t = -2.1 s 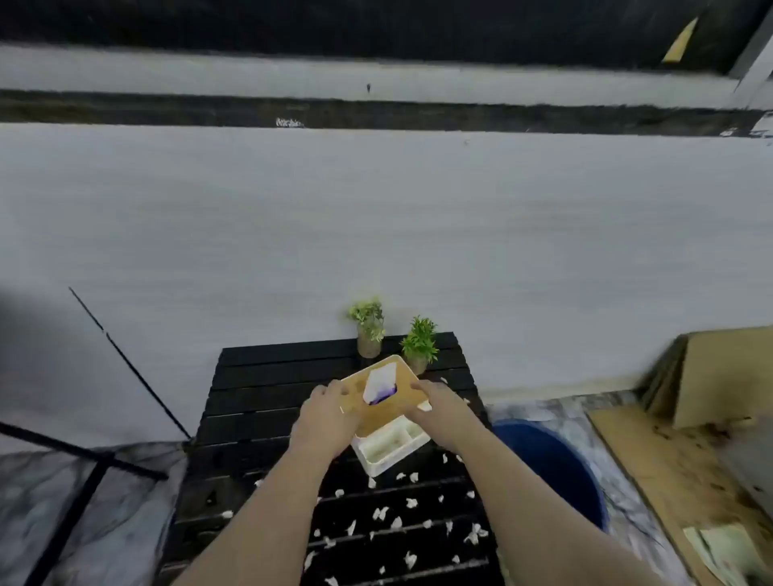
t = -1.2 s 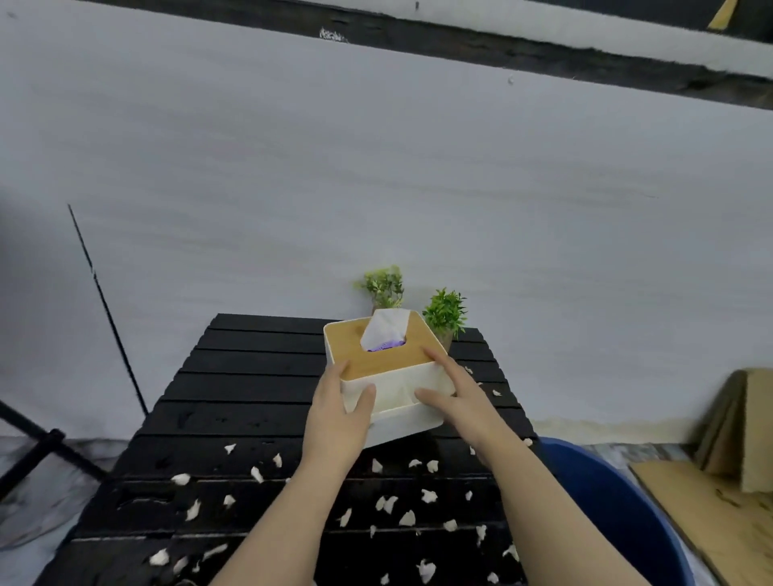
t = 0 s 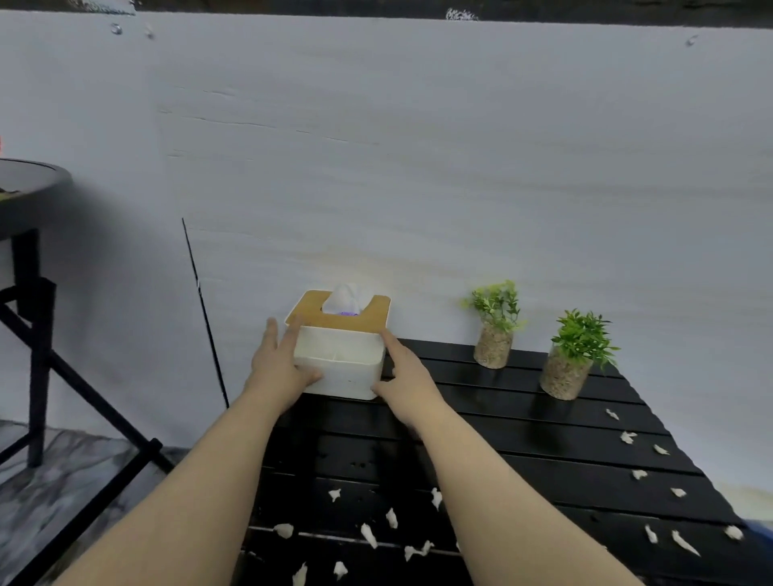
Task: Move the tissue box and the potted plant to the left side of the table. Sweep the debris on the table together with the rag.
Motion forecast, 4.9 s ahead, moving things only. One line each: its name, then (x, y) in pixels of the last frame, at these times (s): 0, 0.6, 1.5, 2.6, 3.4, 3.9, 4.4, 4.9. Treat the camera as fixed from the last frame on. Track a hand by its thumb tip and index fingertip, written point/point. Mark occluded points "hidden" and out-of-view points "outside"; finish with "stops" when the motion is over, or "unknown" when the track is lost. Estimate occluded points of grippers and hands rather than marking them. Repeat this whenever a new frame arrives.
pale green potted plant: (495, 326) (495, 326) (425, 327) (416, 335) stops
dark green potted plant: (574, 354) (574, 355) (485, 341) (468, 342) stops
white debris scraps: (417, 532) (417, 532) (417, 532) (417, 532) (417, 532) (417, 532) (417, 532) outside
left hand: (318, 369)/(295, 318) (509, 338)/(471, 326) (446, 334)/(425, 317) outside outside outside outside outside
right hand: (379, 381)/(380, 326) (564, 365)/(589, 364) (466, 350)/(484, 333) outside outside outside outside outside

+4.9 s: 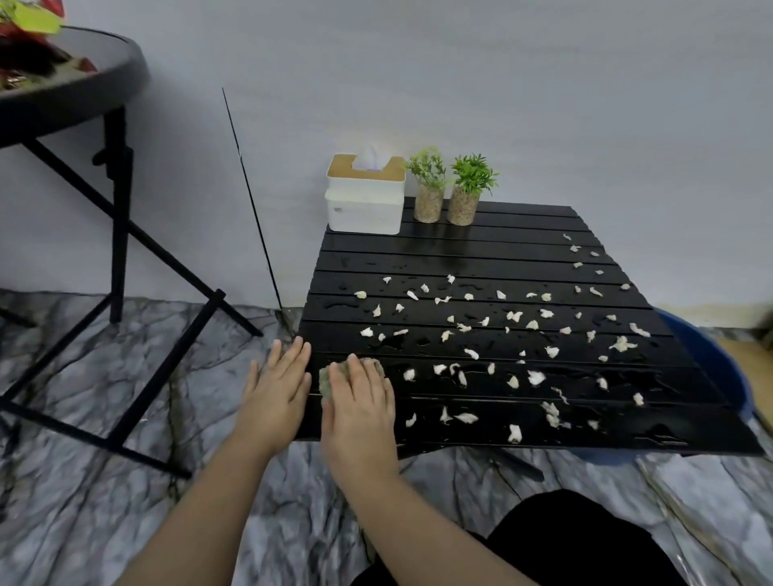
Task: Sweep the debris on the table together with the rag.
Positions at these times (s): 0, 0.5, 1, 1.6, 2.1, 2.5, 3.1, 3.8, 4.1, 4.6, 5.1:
gray-green rag: (344, 377) (362, 381) (364, 353) (391, 354) (414, 330) (425, 319) (443, 318) (414, 279) (387, 272) (504, 276) (469, 285)
white debris scraps: (495, 344) (500, 349) (509, 346) (522, 347) (537, 345) (529, 343) (538, 341) (537, 340) (539, 335) (565, 336) (556, 321)
left hand: (305, 368)/(306, 337) (306, 370)/(305, 336) (299, 359)/(297, 329) (325, 357)/(323, 328) (321, 335)/(318, 306) (326, 321)/(326, 295) (328, 321)/(327, 294) (331, 298)/(330, 275) (331, 299)/(329, 275) (357, 299)/(353, 272) (395, 331)/(387, 306)
right hand: (325, 398)/(329, 368) (354, 398)/(357, 361) (361, 384)/(360, 348) (361, 380)/(359, 351) (411, 342)/(409, 318) (415, 343)/(402, 317) (426, 332)/(425, 316) (409, 295)/(404, 279) (387, 287)/(381, 272) (507, 285)/(500, 271) (460, 295)/(457, 284)

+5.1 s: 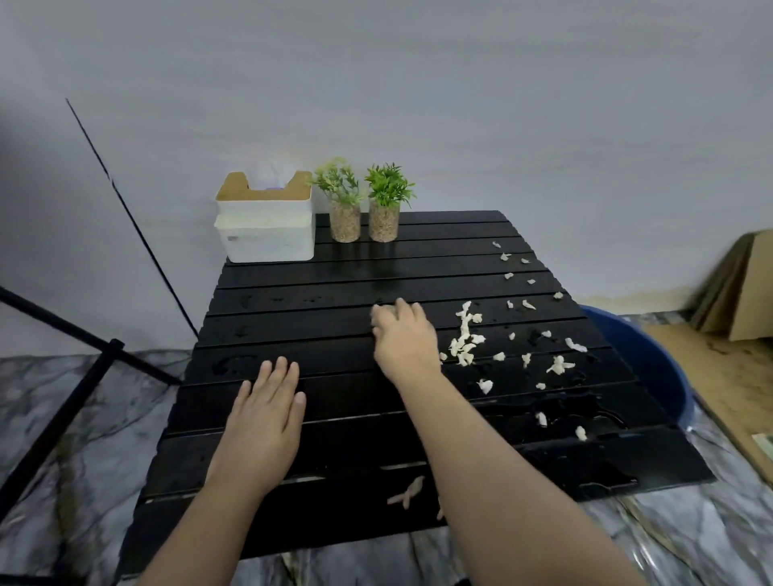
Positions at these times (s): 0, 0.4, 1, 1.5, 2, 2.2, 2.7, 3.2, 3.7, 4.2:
gray-green rag: (388, 317) (415, 309) (340, 484) (485, 384) (456, 429) (420, 413) (457, 348) (464, 328) (457, 345) (537, 442)
white debris scraps: (489, 344) (510, 377) (490, 392) (497, 358) (516, 373) (518, 373) (529, 365) (541, 356) stops
left hand: (296, 390)/(290, 355) (289, 393)/(288, 361) (277, 446)/(274, 409) (364, 419)/(352, 382) (357, 415)/(349, 381) (331, 387)/(324, 357) (360, 368)/(351, 337) (360, 367)/(352, 338) (359, 369)/(351, 339) (467, 394)/(450, 359)
right hand: (380, 328)/(377, 314) (420, 311)/(409, 284) (317, 534)/(309, 490) (485, 399)/(471, 375) (454, 453)/(439, 422) (405, 440)/(399, 412) (449, 355)/(448, 335) (461, 332)/(457, 313) (453, 347)/(447, 329) (534, 476)/(510, 451)

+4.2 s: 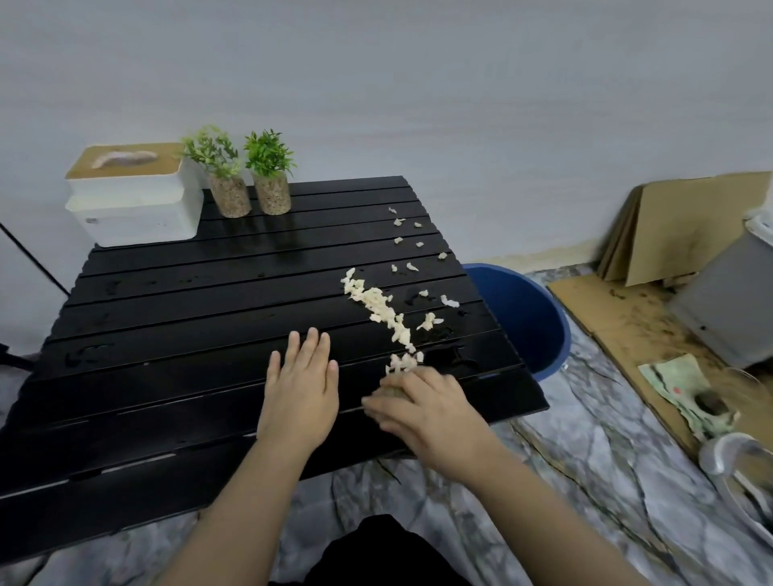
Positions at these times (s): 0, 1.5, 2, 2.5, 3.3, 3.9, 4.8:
gray-green rag: (389, 394) (421, 304) (362, 318) (336, 302) (394, 283) (416, 285) (417, 207)
white debris scraps: (389, 317) (382, 298) (401, 293) (398, 290) (370, 263) (385, 266) (401, 314)
left hand: (331, 357)/(321, 325) (322, 295)/(309, 274) (300, 277)/(296, 258) (289, 290)/(284, 266) (289, 287)/(284, 264) (336, 280)/(327, 264) (329, 253)/(322, 231)
right hand: (381, 424)/(366, 405) (413, 314)/(400, 302) (354, 327)/(344, 316) (322, 317)/(320, 311) (386, 281)/(374, 264) (406, 293)/(394, 276) (413, 190)/(409, 195)

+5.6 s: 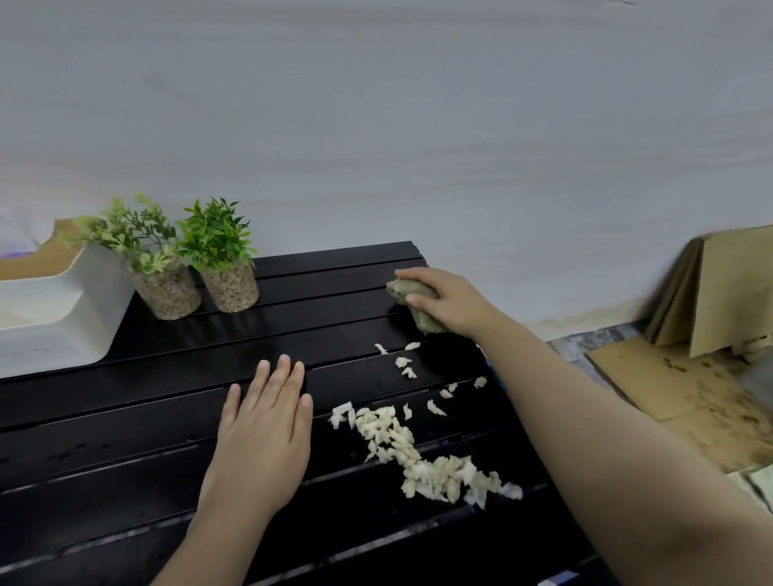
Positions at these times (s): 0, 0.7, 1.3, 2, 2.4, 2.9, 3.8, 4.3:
gray-green rag: (417, 303) (417, 322) (446, 349) (477, 400) (422, 352) (388, 444) outside (400, 459)
white debris scraps: (417, 457) (419, 454) (420, 453) (422, 454) (423, 450) (445, 474) (464, 510) (508, 475)
left hand: (302, 392)/(293, 351) (300, 391)/(294, 352) (301, 391)/(295, 354) (315, 450)/(308, 403) (293, 458)/(282, 410) (286, 455)/(270, 405) (243, 485)/(244, 433) (264, 471)/(261, 422)
right hand: (409, 294)/(396, 271) (406, 323)/(389, 301) (437, 347)/(419, 323) (464, 403)/(441, 374) (410, 352)/(393, 323) (375, 454)/(339, 446) outside (394, 487)/(371, 446)

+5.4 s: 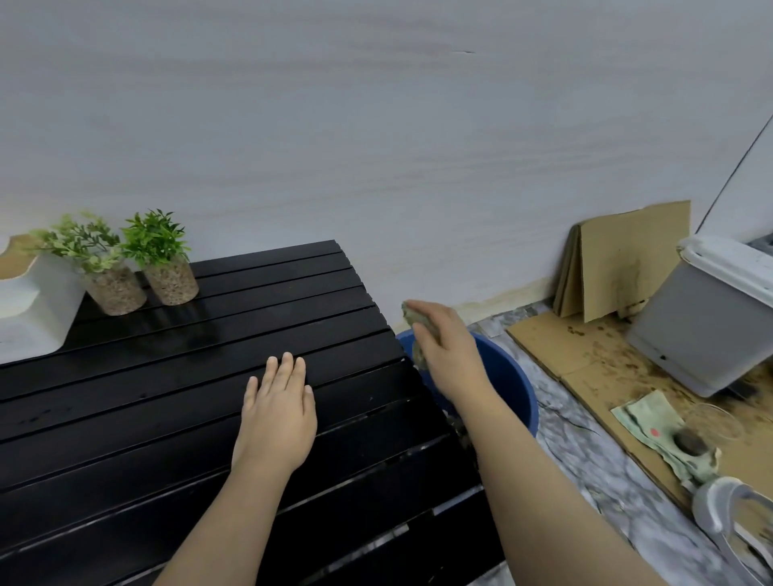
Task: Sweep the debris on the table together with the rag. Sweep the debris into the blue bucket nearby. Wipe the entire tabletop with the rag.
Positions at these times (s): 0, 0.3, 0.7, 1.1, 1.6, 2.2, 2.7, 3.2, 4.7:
gray-green rag: (419, 327) (362, 380) (415, 350) (364, 384) (429, 335) (392, 382) (397, 397) (391, 471) outside
left hand: (304, 380)/(294, 348) (302, 381)/(294, 351) (302, 380)/(294, 350) (302, 381)/(295, 350) (302, 381)/(294, 351) (300, 379)/(295, 351) (262, 415)/(255, 379) (250, 580)/(240, 506) outside
right hand: (416, 324)/(403, 300) (362, 388)/(347, 361) (416, 353)/(407, 333) (356, 394)/(348, 364) (436, 321)/(427, 301) (377, 376)/(364, 351) (386, 396)/(374, 360) (376, 479)/(390, 437) outside/(140, 567)

